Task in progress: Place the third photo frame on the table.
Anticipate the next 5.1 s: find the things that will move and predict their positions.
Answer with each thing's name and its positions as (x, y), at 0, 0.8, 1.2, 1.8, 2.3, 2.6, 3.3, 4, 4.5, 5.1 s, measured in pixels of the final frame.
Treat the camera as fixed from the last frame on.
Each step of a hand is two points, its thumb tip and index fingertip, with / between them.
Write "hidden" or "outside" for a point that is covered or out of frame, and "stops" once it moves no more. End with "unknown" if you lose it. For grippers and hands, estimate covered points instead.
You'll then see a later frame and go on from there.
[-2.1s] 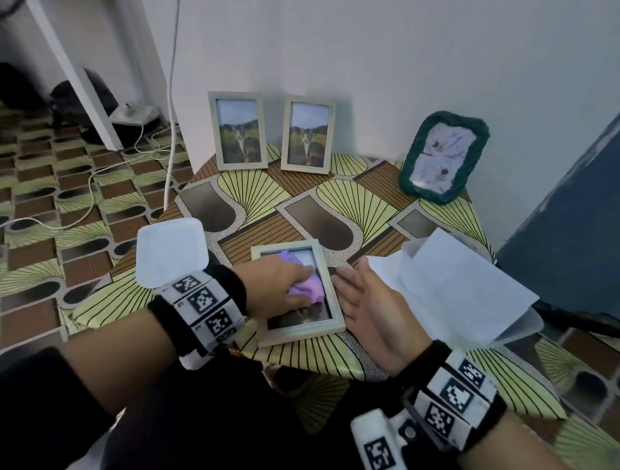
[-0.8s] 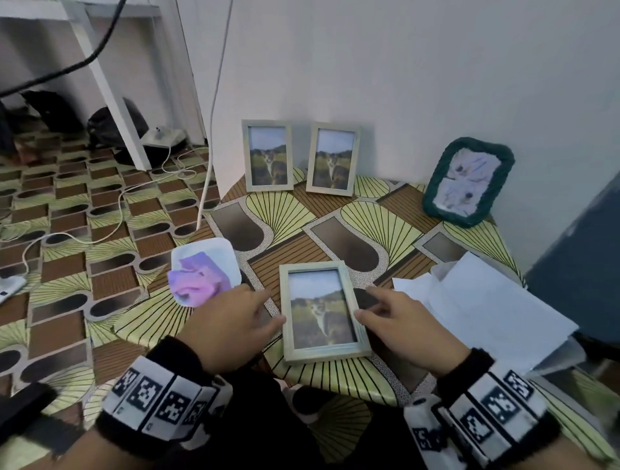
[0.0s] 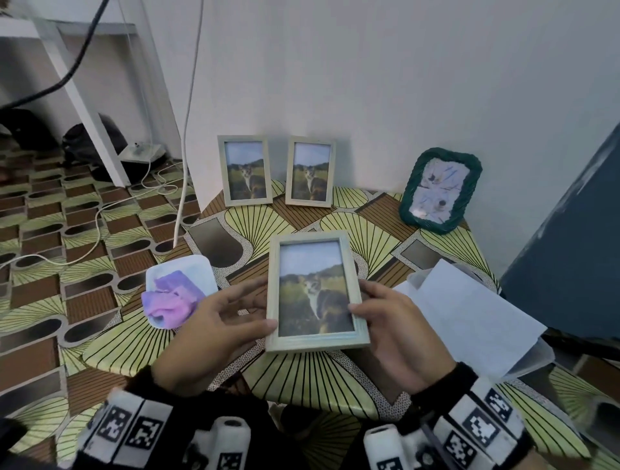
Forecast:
pale wooden frame with cat photo: (315, 291) (320, 262) (336, 235) (335, 248) (304, 300) (298, 317) (299, 325) stops
purple cloth: (172, 298) (172, 298) (172, 298) (172, 298) (172, 298) (172, 298) (181, 289) (293, 306) (298, 299) (302, 292)
left hand: (273, 330)/(274, 282) (273, 300)/(276, 246) (287, 255)/(291, 211) (297, 239)/(297, 194) (240, 288)/(245, 264) (199, 284)/(209, 257) (177, 290)/(181, 298) (301, 329)/(300, 295) (295, 323)/(313, 296) (304, 317)/(318, 287)
right hand: (350, 310)/(339, 284) (358, 270)/(338, 257) (382, 213)/(355, 208) (371, 224)/(353, 224) (333, 280)/(321, 288) (324, 296)/(317, 303) (319, 336)/(318, 296) (323, 338)/(319, 291) stops

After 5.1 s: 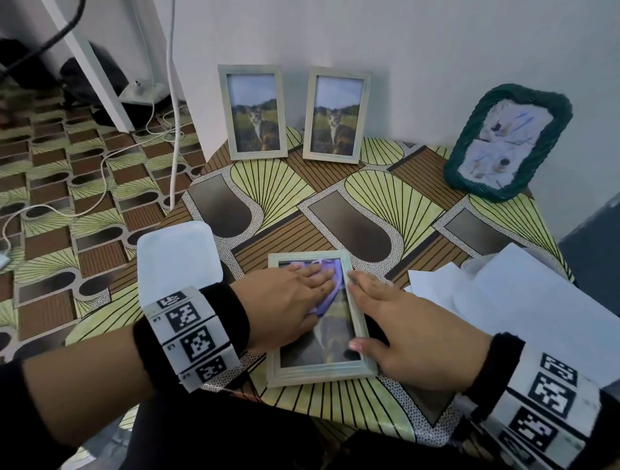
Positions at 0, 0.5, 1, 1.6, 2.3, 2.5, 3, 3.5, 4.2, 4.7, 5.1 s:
pale wooden frame with cat photo: (320, 318) (320, 318) (320, 318) (320, 318) (320, 318) (320, 318) (320, 318) (320, 318) (324, 277) (365, 231) (428, 111)
purple cloth: (325, 283) (332, 281) (301, 295) (327, 340) (320, 285) (306, 276) (242, 262) (171, 281) (115, 281) (115, 281) hidden
left hand: (325, 308)/(343, 269) (332, 301)/(347, 264) (283, 317)/(313, 290) (319, 350)/(349, 324) (309, 291)/(316, 279) (299, 285)/(317, 261) (228, 279)/(255, 244) (192, 287)/(203, 244) (283, 269)/(295, 234) (317, 199)/(332, 126) (384, 88)/outside
right hand: (348, 336)/(342, 271) (348, 339)/(341, 274) (349, 334)/(343, 273) (349, 348)/(343, 278) (347, 348)/(342, 277) (345, 345)/(342, 276) (340, 345)/(342, 274) (358, 276)/(365, 269) (355, 239)/(370, 247) (428, 170)/(400, 158) (465, 63)/(476, 55)

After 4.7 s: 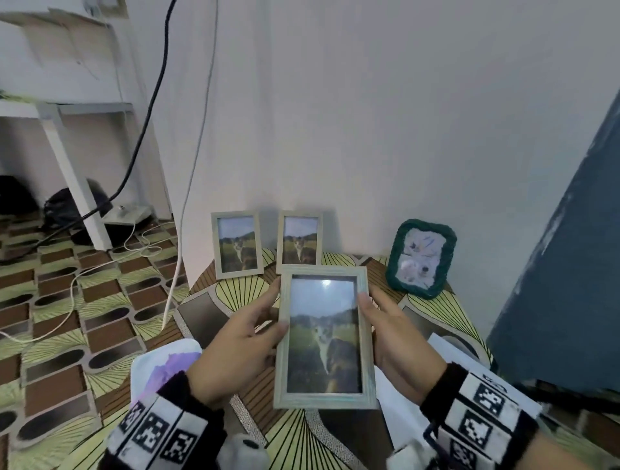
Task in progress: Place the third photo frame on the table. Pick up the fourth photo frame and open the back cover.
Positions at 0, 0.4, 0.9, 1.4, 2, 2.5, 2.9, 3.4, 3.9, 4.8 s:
pale wooden frame with cat photo: (325, 336) (356, 253) (363, 232) (360, 243) stops
green woven photo frame: (421, 258) (421, 258) (421, 258) (421, 258) (421, 258) (421, 258) (419, 261) (416, 267) (430, 230) (310, 317)
rounded photo with blue scribbles: (420, 258) (420, 258) (420, 258) (420, 258) (420, 258) (420, 258) (418, 262) (414, 268) (428, 232) (310, 317)
left hand: (291, 317)/(298, 275) (328, 240)/(336, 198) (345, 219)/(343, 185) (348, 230)/(342, 204) (354, 241)/(336, 214) (359, 222)/(347, 202) (402, 246)/(396, 219) (413, 266)/(400, 239) (405, 233)/(403, 207) (272, 327)/(273, 289)
right hand: (359, 292)/(342, 284) (372, 226)/(378, 221) (388, 212)/(385, 206) (381, 232)/(375, 226) (373, 231)/(376, 226) (392, 218)/(401, 214) (445, 237)/(444, 224) (437, 267)/(440, 249) (461, 228)/(470, 199) (362, 314)/(361, 286)

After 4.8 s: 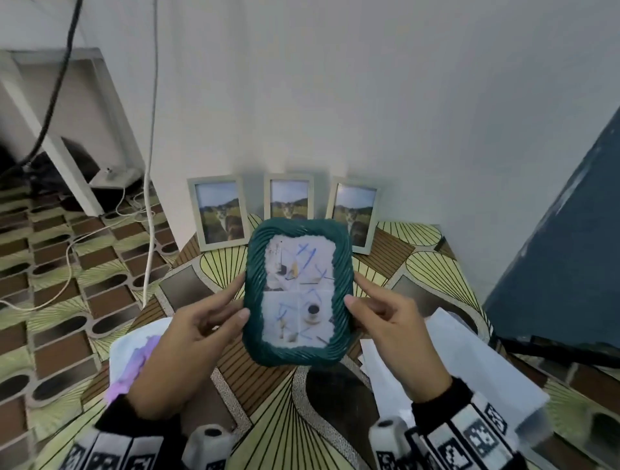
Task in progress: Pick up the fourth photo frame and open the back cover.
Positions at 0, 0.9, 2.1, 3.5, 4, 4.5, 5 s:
green woven photo frame: (298, 293) (300, 363) (282, 361) (284, 367) stops
rounded photo with blue scribbles: (298, 292) (298, 358) hidden hidden hidden hidden hidden
left hand: (246, 317)/(248, 272) (256, 382)/(268, 349) (252, 369)/(255, 332) (242, 430)/(253, 420) (245, 440)/(244, 425) (248, 426)/(245, 411) (268, 309)/(259, 299)
right hand: (349, 298)/(350, 265) (335, 354)/(327, 341) (298, 379)/(288, 344) (325, 422)/(310, 415) (321, 421)/(308, 410) (322, 423)/(322, 409) (319, 303)/(321, 297)

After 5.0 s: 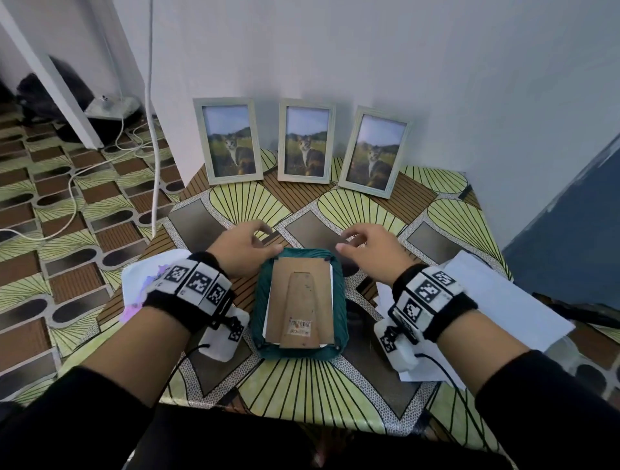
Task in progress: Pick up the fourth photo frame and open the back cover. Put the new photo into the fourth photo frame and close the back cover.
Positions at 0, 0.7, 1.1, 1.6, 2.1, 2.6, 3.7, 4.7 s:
green woven photo frame: (300, 303) (300, 308) (300, 308) (302, 306) (330, 323) stops
brown cardboard back cover: (299, 302) (301, 303) (301, 299) (302, 300) (340, 325) (340, 325) (350, 320) (238, 316)
left hand: (284, 246)/(274, 235) (281, 257)/(279, 251) (280, 247)/(281, 247) (283, 247)/(279, 242) (265, 306)/(282, 277) (304, 302)/(316, 269) (352, 314)/(342, 295) (250, 321)/(264, 285)
right hand: (337, 243)/(339, 237) (323, 259)/(328, 257) (331, 250)/(330, 249) (330, 255)/(332, 251) (348, 322)/(345, 278) (367, 327)/(364, 284) (373, 325)/(356, 279) (343, 322)/(350, 279)

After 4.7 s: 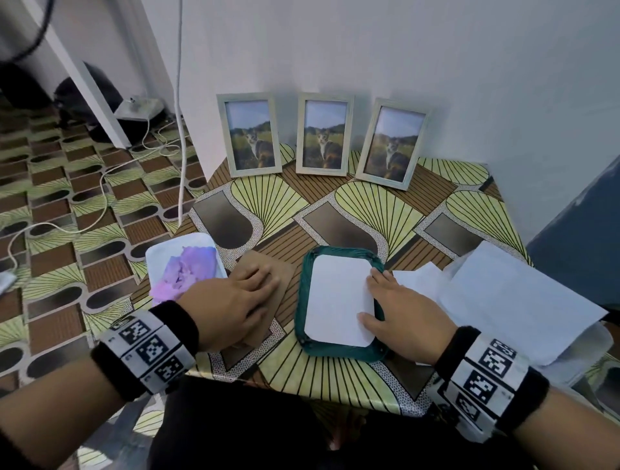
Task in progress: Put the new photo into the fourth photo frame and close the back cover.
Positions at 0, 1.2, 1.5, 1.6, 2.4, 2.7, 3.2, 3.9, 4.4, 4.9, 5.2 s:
brown cardboard back cover: (260, 294) (271, 288) stops
rounded photo with blue scribbles: (340, 300) (334, 298) (333, 293) (333, 292) (408, 282) (437, 305) (445, 308) hidden hidden hidden hidden
white rectangular paper sheet: (520, 300) (520, 300) (520, 300) (520, 300) (522, 300) (543, 295) (558, 290) (593, 308) outside stops
glossy white-backed rounded photo: hidden hidden hidden hidden hidden hidden hidden hidden (519, 304) (531, 301) (559, 260)
left hand: (270, 303)/(283, 270) (326, 285)/(314, 260) (323, 280)/(318, 245) (322, 279)/(320, 243) (387, 260)/(383, 227) (416, 284)/(408, 251) (425, 253)/(412, 255) (470, 293)/(468, 247) (465, 294)/(464, 245) (468, 294)/(462, 242) (463, 290)/(464, 237)
right hand: (359, 307)/(366, 266) (350, 309)/(360, 286) (349, 302)/(356, 275) (356, 287)/(358, 267) (500, 349)/(491, 332) (527, 317)/(520, 330) (488, 339)/(483, 324) (543, 313)/(552, 289) (548, 296)/(566, 289) (568, 288)/(582, 293) outside

